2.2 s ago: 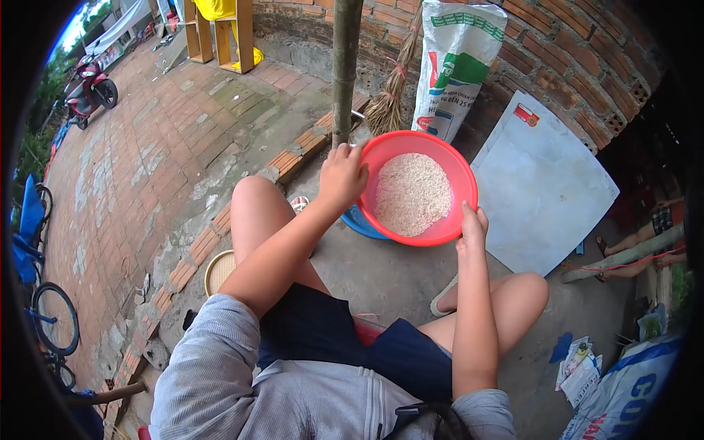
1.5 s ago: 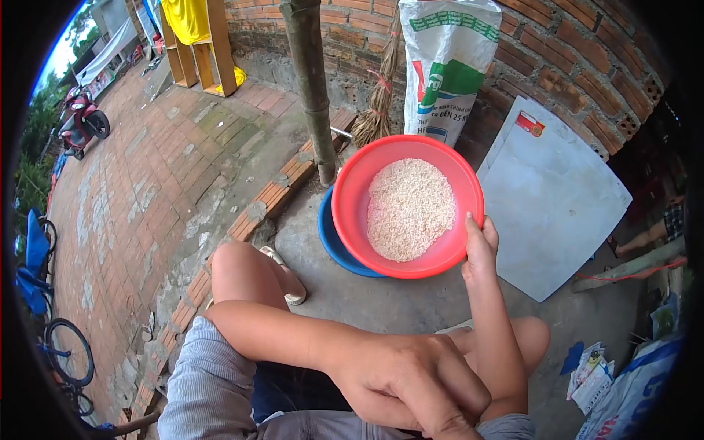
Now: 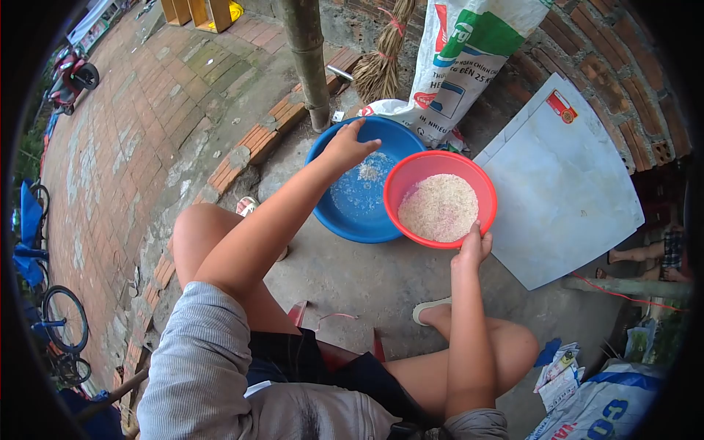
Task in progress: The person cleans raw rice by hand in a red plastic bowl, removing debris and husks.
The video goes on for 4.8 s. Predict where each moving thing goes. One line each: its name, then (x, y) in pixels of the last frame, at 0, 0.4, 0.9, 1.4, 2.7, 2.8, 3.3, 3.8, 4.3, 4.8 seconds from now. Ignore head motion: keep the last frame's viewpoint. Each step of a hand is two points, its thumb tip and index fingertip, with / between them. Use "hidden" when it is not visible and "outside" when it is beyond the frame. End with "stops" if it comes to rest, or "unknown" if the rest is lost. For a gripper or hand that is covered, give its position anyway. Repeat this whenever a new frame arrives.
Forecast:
red plastic bowl of rice: (440, 200) (453, 169) (442, 162) (431, 147) (438, 171) (433, 175) (440, 157) (454, 154) (456, 134) (461, 124)
left hand: (382, 144)/(364, 121) (369, 100)/(350, 64) (394, 114)/(397, 104) (387, 112)/(397, 96) (388, 143)/(391, 146) (385, 148)/(384, 152) (387, 138)/(387, 120) (390, 145)/(393, 111) (381, 134)/(385, 95) (383, 102)/(384, 62)
right hand: (478, 220)/(474, 224) (509, 196)/(505, 193) (506, 183)/(496, 179) (494, 180)/(492, 187) (495, 185)/(490, 182) (494, 189)/(489, 187) (510, 184)/(511, 178) (530, 184)/(528, 174) (537, 180)/(531, 166) (534, 165)/(529, 160)

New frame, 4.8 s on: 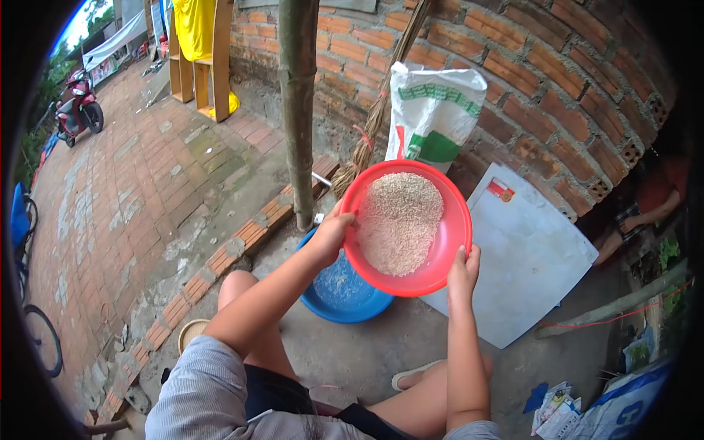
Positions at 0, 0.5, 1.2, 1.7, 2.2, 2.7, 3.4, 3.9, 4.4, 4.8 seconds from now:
red plastic bowl of rice: (406, 228) (404, 240) (409, 232) (402, 232) (402, 229) (402, 231) (404, 239) (398, 272) (358, 243) (323, 216)
left hand: (355, 220)/(356, 190) (363, 239)/(366, 218) (363, 234)/(365, 218) (357, 232)/(357, 216) (353, 231)/(354, 212) (354, 230)/(356, 209) (359, 240)/(362, 220) (361, 260)/(361, 247) (319, 240)/(321, 230) (288, 221)/(286, 210)
right hand: (463, 246)/(460, 242) (455, 249)/(452, 243) (466, 240)/(461, 233) (459, 239)/(454, 233) (461, 241)/(456, 234) (460, 242)/(454, 237) (451, 245)/(455, 240) (375, 283)/(385, 255) (359, 248)/(356, 243) (402, 224)/(404, 219)

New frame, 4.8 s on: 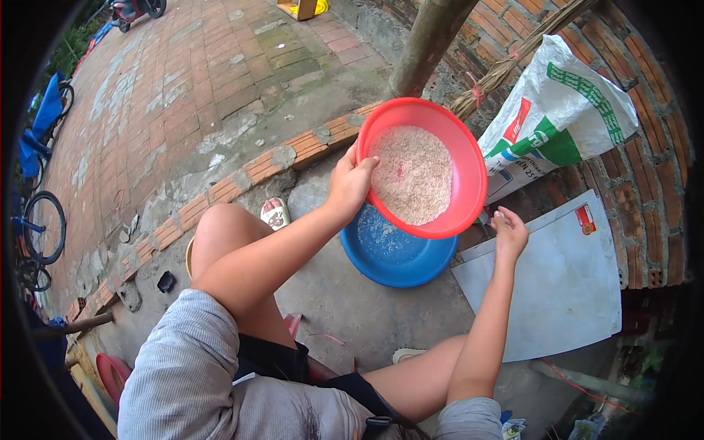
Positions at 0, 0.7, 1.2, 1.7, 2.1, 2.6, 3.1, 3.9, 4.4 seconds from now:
red plastic bowl of rice: (421, 168) (458, 208) (493, 236) (515, 253) (506, 246) (498, 248) (510, 235) (499, 224) (485, 228)
left hand: (375, 158)/(374, 141) (418, 183)/(422, 167) (451, 210)/(457, 188) (472, 231)/(483, 208) (459, 221)/(470, 201) (457, 223)/(465, 207) (460, 217)/(470, 195) (448, 211)/(458, 182) (439, 209)/(446, 185)
right hand: (495, 212)/(498, 207) (513, 224)/(505, 211) (540, 264)/(537, 248) (549, 290)/(545, 273) (541, 283)/(542, 266) (537, 277)/(538, 262) (550, 272)/(550, 254) (543, 259)/(542, 240) (534, 254)/(530, 238)

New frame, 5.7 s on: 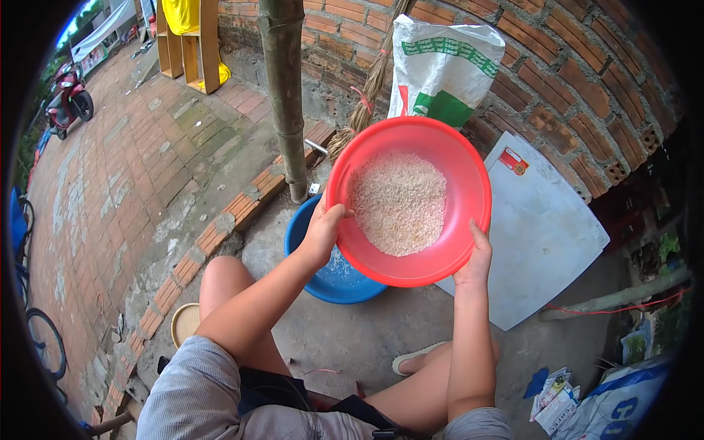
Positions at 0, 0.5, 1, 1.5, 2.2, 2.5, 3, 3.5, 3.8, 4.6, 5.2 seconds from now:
red plastic bowl of rice: (408, 201) (404, 213) (399, 221) (411, 210) (398, 215) (374, 219) (392, 222) (429, 255) (432, 256) (418, 229) (400, 207)
left hand: (344, 207)/(351, 186) (346, 212)/(351, 190) (346, 215)/(352, 199) (350, 219)/(356, 196) (340, 186)/(327, 168) (394, 241)/(410, 211) (368, 255)/(371, 256) (363, 197)/(364, 194) (362, 193)/(363, 189) (365, 203)/(343, 190) (373, 206)/(368, 172)
right hand: (472, 218)/(463, 204) (463, 223)/(460, 206) (453, 224)/(448, 213) (468, 224)/(470, 205) (459, 225)/(450, 217) (440, 228)/(432, 218) (444, 232)/(441, 225) (463, 268)/(465, 261) (468, 270)/(469, 262) (464, 239)/(464, 230) (444, 230)/(428, 222)

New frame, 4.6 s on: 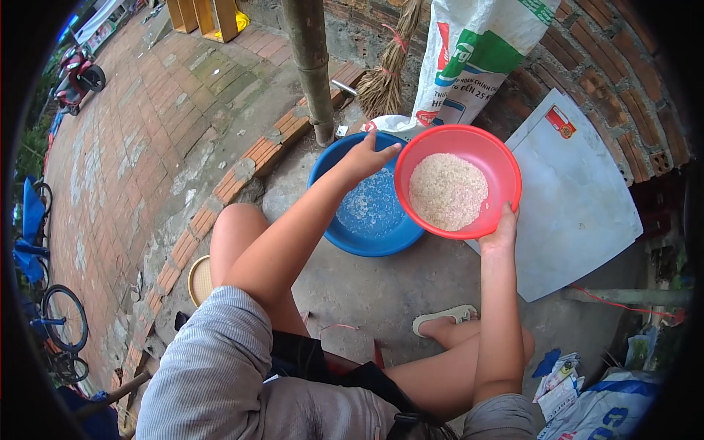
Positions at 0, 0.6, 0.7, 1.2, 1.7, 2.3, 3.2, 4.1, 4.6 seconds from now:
red plastic bowl of rice: (458, 181) (441, 154) (431, 160) (431, 171) (459, 141) (435, 138) (432, 170) (443, 141) (419, 135)
left hand: (400, 146)/(373, 131) (410, 149)/(405, 110) (403, 147)/(400, 110) (373, 148)/(389, 149) (394, 157)/(402, 152) (388, 144)/(378, 88) (379, 157)/(392, 163) (394, 142)/(395, 124) (366, 149)/(365, 129)
right hand: (508, 199)/(508, 190) (486, 186)/(469, 175) (469, 192)/(449, 181) (488, 184)/(488, 184) (514, 185)/(523, 163) (465, 182)/(445, 170) (469, 189)/(454, 192) (485, 186)/(470, 173) (458, 185)/(445, 172)

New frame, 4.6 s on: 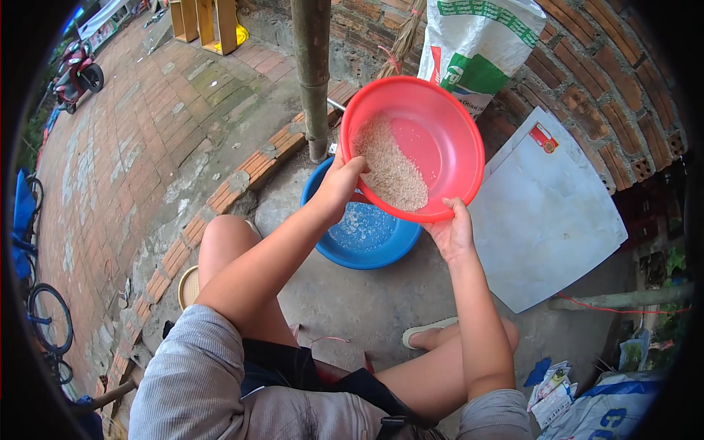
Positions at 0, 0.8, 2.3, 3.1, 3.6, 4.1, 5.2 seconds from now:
red plastic bowl of rice: (412, 150) (414, 154) (440, 152) (418, 139) (388, 155) (394, 174) (375, 192)
left hand: (365, 161)/(364, 144) (364, 175)/(365, 169) (389, 174)/(389, 164) (368, 168)/(366, 158) (386, 196)/(386, 136) (398, 221)/(402, 200) (410, 145)/(395, 159)
right hand: (448, 195)/(435, 184) (440, 207)/(432, 202) (467, 206)/(462, 198) (446, 198)/(444, 181) (418, 211)/(432, 187) (416, 225)/(429, 202) (405, 232)/(401, 222)

